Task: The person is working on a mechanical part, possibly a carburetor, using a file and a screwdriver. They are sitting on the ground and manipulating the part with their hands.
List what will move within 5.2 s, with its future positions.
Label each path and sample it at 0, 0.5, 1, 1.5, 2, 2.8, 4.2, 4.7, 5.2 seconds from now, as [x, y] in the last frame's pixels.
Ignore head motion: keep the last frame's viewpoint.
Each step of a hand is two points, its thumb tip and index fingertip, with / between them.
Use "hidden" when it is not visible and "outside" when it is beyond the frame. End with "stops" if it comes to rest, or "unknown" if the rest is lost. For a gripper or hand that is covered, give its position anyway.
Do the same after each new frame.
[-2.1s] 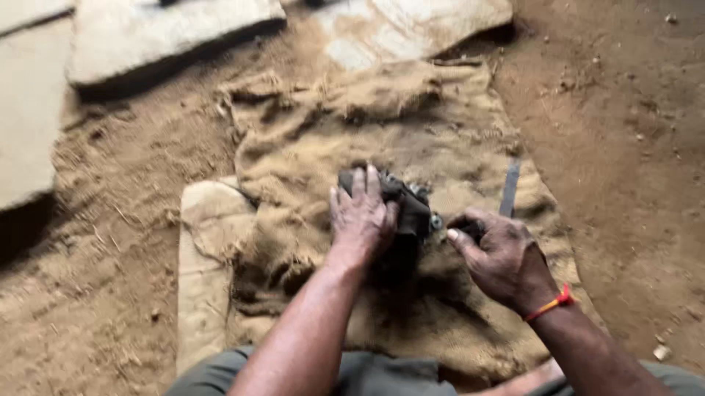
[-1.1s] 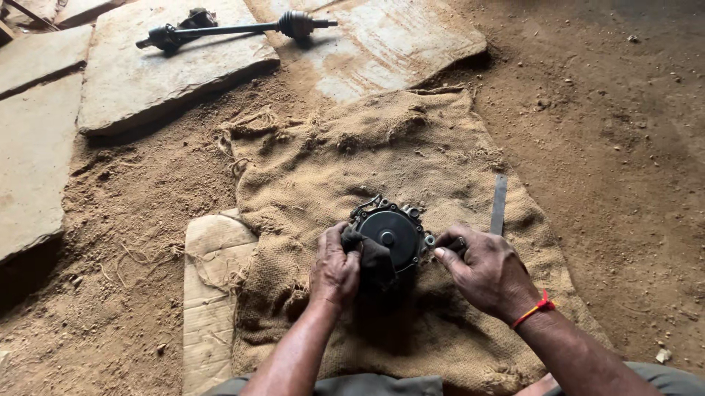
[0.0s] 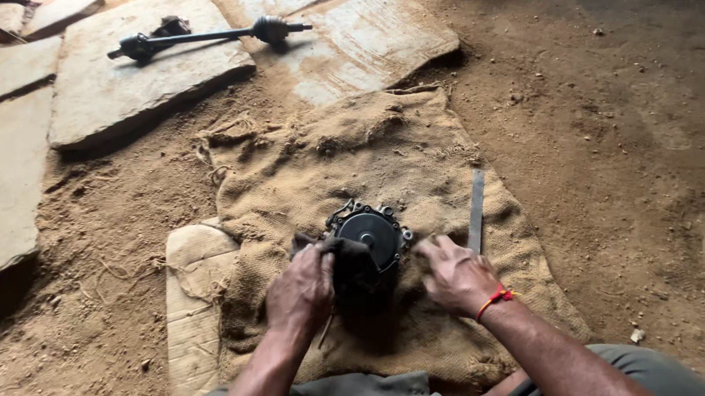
metal carburetor with round cover: [368, 244] [368, 244] [368, 244] [368, 244] [368, 244] [364, 237] [362, 237] [360, 214] [321, 194]
dark rag: [344, 260] [342, 253] [342, 253] [342, 253] [342, 253] [351, 249] [308, 247] [300, 208] [249, 193]
small dark-handled screwdriver: hidden hidden hidden hidden hidden [416, 282] [414, 222] [414, 203] [435, 178]
left hand: [321, 260]/[317, 257] [379, 289]/[373, 255] [376, 287]/[375, 254] [409, 289]/[407, 253] [423, 294]/[424, 258] [362, 275]/[357, 222] [355, 276]/[317, 242] [344, 248]/[322, 221] [299, 235]/[293, 217]
right hand: [424, 274]/[415, 251] [394, 298]/[380, 254] [403, 292]/[393, 255] [397, 293]/[386, 251] [389, 291]/[381, 250] [449, 256]/[442, 244] [403, 242]/[425, 241] [400, 223]/[412, 225] [425, 193]/[428, 194]

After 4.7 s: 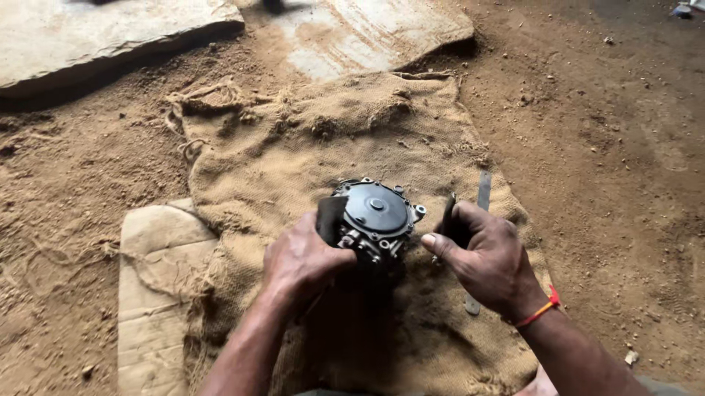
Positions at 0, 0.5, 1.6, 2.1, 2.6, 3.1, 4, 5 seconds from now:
metal carburetor with round cover: [376, 221] [339, 195] [416, 262] [421, 255] [417, 252] stops
dark rag: [331, 219] [273, 196] [367, 261] [371, 250] [370, 249] [370, 252] [373, 260] [375, 258]
small dark-handled screwdriver: [447, 217] [485, 193] [477, 204] [488, 202] [480, 207] [491, 207] [480, 212] [475, 207]
left hand: [350, 258]/[320, 221] [305, 242]/[292, 217] [394, 256]/[384, 245] [378, 285]/[382, 236] [397, 282]/[388, 228] [404, 282]/[389, 228] [412, 289]/[387, 230] [404, 287]/[388, 236]
right hand: [426, 238]/[437, 240] [465, 207]/[468, 209] [464, 201]/[462, 204] [477, 196]/[477, 200] [461, 204]/[458, 207] [470, 207]/[470, 210] [456, 217]/[460, 221] [450, 211]/[455, 214]

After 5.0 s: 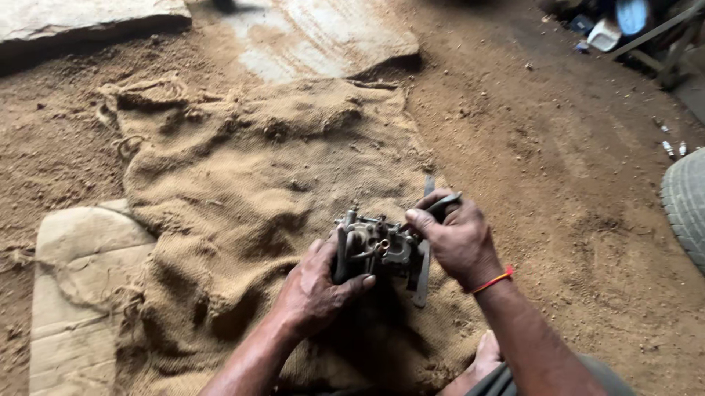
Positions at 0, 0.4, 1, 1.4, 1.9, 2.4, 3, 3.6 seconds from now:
metal carburetor with round cover: [380, 249] [379, 247] [379, 247] [378, 249] [376, 249] [373, 246] [375, 253] [369, 263]
small dark-handled screwdriver: [434, 209] [460, 207] [467, 207] [436, 214] [426, 215] [428, 214] [439, 218] [440, 218]
left hand: [367, 285]/[349, 238] [371, 287]/[347, 240] [372, 282]/[347, 236] [373, 276]/[349, 238] [369, 276]/[346, 238] [371, 273]/[352, 237] [369, 282]/[348, 238] [365, 294]/[328, 223]
right hand: [411, 212]/[415, 215] [429, 206]/[430, 212] [437, 206]/[437, 208] [424, 220]/[427, 223] [396, 219]/[396, 222] [408, 216]/[411, 220] [424, 212]/[425, 214] [419, 216]/[420, 218]

